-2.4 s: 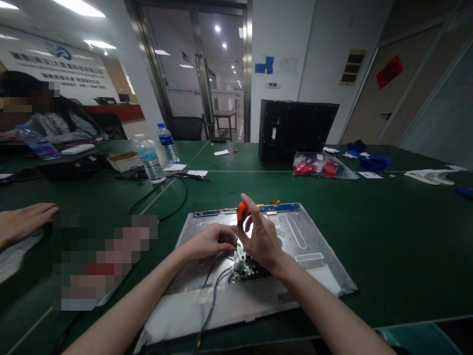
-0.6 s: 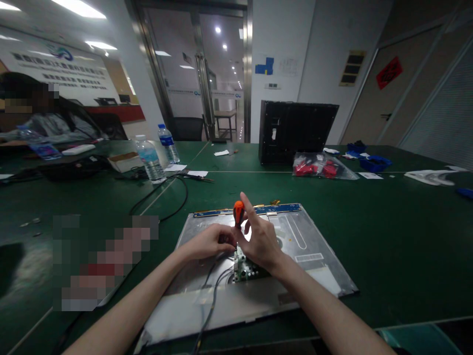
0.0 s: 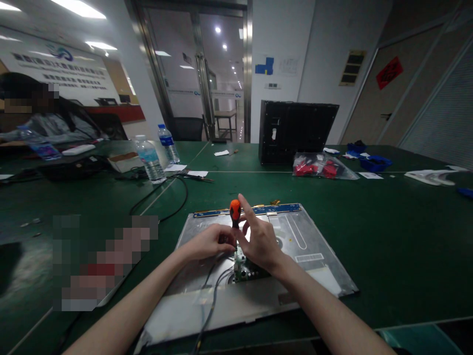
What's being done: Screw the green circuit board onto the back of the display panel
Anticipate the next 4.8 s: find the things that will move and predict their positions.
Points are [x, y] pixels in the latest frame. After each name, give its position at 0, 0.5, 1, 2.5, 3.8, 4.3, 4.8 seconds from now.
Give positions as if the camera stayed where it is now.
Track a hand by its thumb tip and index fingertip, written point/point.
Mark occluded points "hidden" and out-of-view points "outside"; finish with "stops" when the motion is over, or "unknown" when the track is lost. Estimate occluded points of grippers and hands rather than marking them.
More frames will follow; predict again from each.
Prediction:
orange and black screwdriver: [236, 219] [239, 220] [241, 220] [238, 220] [241, 216] [245, 215] [246, 216]
left hand: [234, 252]/[234, 250] [234, 251]/[235, 250] [235, 251]/[236, 250] [236, 252]/[233, 254] [233, 252]/[234, 253] [227, 232]/[231, 231] [233, 239]/[234, 240]
right hand: [237, 230]/[241, 194] [237, 229]/[240, 203] [240, 229]/[243, 200] [236, 231]/[238, 204] [236, 225]/[239, 215] [238, 221]/[244, 211] [239, 225]/[243, 216]

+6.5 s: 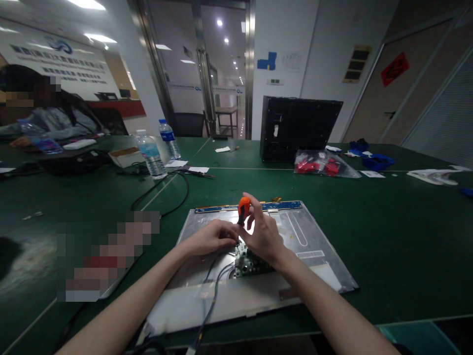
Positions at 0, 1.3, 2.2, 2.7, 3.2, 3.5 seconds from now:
orange and black screwdriver: [242, 216] [242, 217] [250, 210] stops
left hand: [236, 246]/[237, 248] [234, 245]/[237, 247] [231, 230]/[234, 233] [231, 231]/[231, 234] [225, 258]/[228, 265] [230, 271]/[234, 280]
right hand: [239, 226]/[243, 198] [239, 225]/[243, 193] [246, 216]/[256, 189] stops

